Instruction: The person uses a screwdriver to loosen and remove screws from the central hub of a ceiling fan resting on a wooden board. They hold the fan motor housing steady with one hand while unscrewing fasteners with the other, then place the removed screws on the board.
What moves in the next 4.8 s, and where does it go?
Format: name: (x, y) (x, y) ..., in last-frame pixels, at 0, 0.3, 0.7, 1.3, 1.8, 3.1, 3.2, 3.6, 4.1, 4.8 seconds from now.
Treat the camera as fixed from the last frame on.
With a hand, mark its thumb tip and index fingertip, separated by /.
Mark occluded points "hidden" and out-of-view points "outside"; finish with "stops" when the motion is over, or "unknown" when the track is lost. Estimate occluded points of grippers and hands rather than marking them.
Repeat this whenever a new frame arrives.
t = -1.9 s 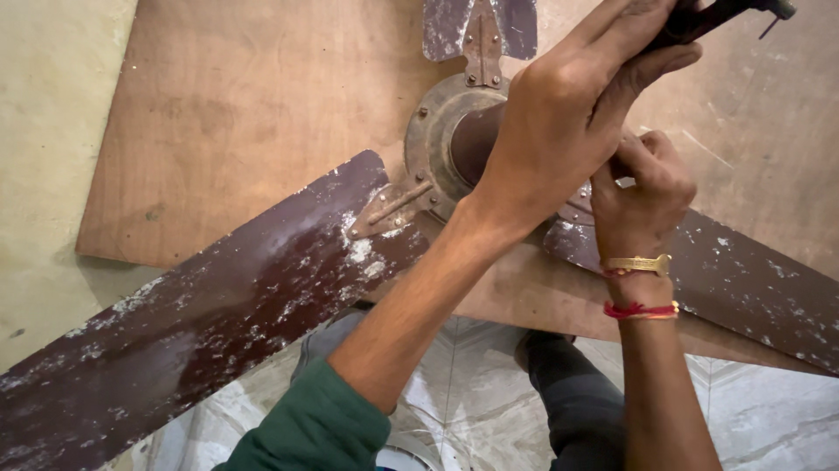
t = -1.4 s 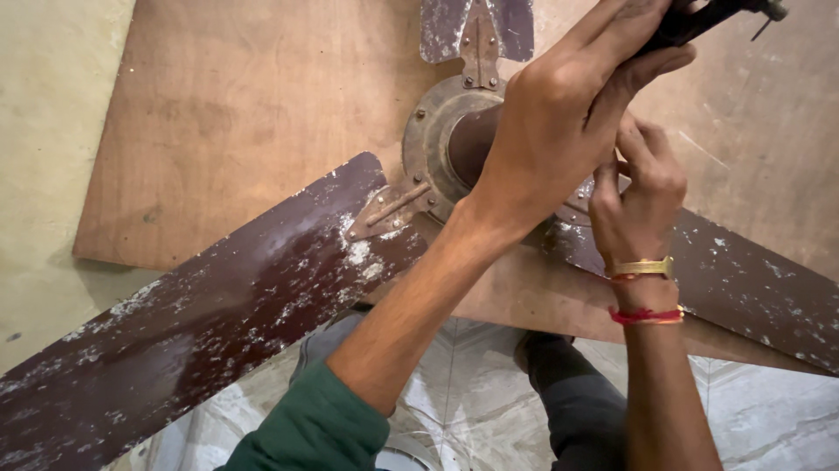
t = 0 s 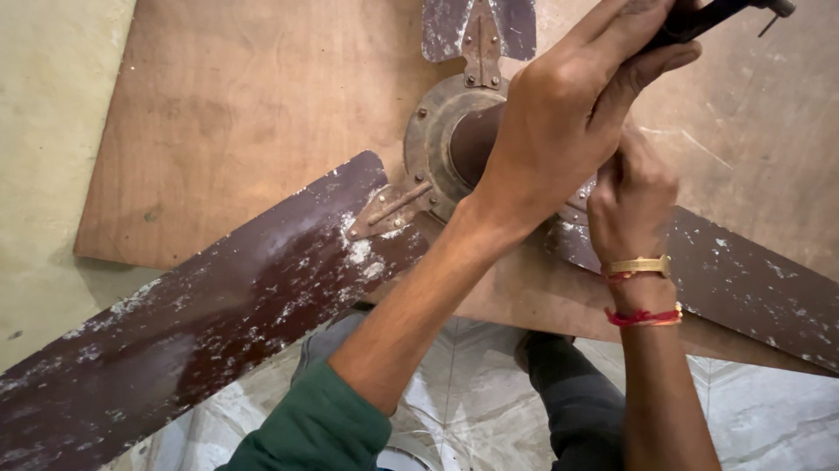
small yellow screwdriver: hidden hidden hidden hidden hidden (608, 152) (606, 148) (610, 147) (597, 172) (602, 160)
left hand: (657, 58)/(656, 9) (654, 59)/(653, 10) (649, 56)/(651, 8) (647, 49)/(651, 2) (643, 55)/(646, 7) (641, 35)/outside (639, 40)/(646, 1) (646, 38)/outside (637, 22)/(638, 2) (643, 33)/outside
right hand: (608, 150)/(606, 129) (595, 145)/(605, 135) (590, 142)/(605, 134) (597, 156)/(598, 109) (610, 150)/(605, 111) (587, 142)/(619, 155) (586, 141)/(620, 154) (589, 132)/(622, 153) (591, 159)/(614, 154) (586, 157)/(603, 129)

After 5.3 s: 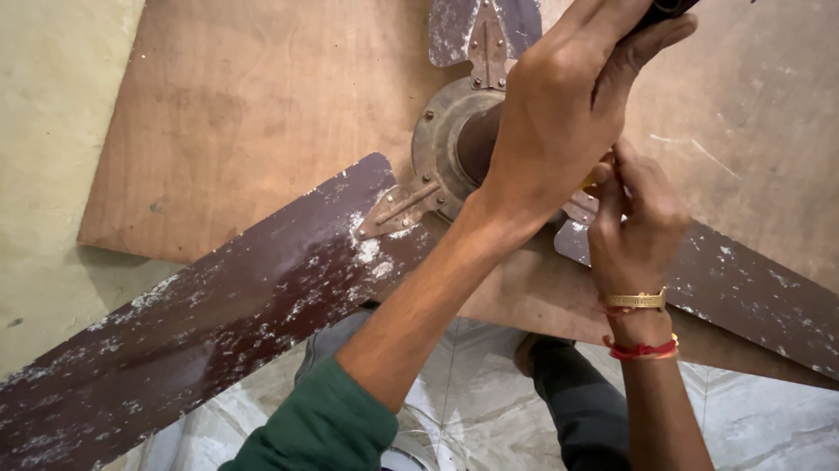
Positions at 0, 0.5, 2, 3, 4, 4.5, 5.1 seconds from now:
small yellow screwdriver: (599, 171) (593, 176) (586, 181) (592, 174) (586, 175) stops
left hand: (657, 36)/outside (654, 26)/(660, 1) (670, 32)/(667, 11) (671, 22)/outside (656, 12)/outside (654, 15)/outside (660, 20)/outside
right hand: (605, 167)/(610, 138) (592, 174)/(611, 137) (588, 166)/(604, 141) (596, 160)/(608, 111) (576, 157)/(614, 160) (591, 172)/(585, 155) (589, 161)/(588, 150)

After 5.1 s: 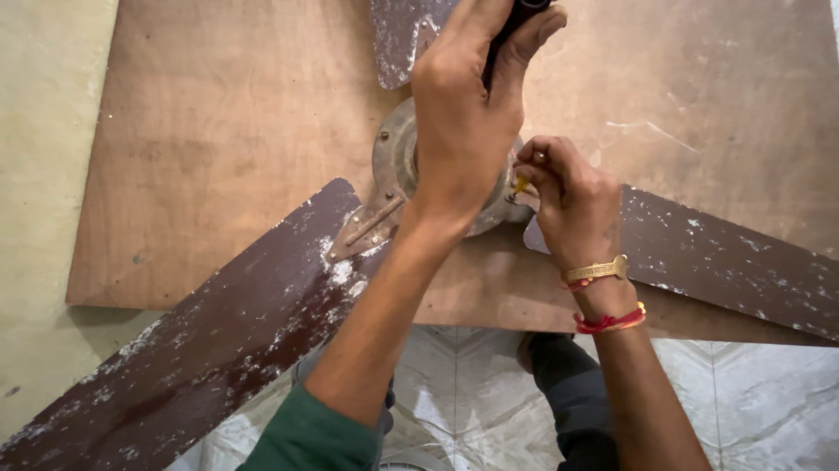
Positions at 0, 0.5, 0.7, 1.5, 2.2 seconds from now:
small yellow screwdriver: (527, 177) (529, 175) (529, 176) (558, 149) (546, 154)
left hand: (548, 26)/(536, 2) (546, 24)/outside (545, 23)/outside (548, 24)/outside (551, 29)/outside
right hand: (532, 159)/(529, 150) (532, 156)/(536, 145) (533, 157)/(535, 150) (569, 137)/(575, 115) (559, 139)/(557, 114)

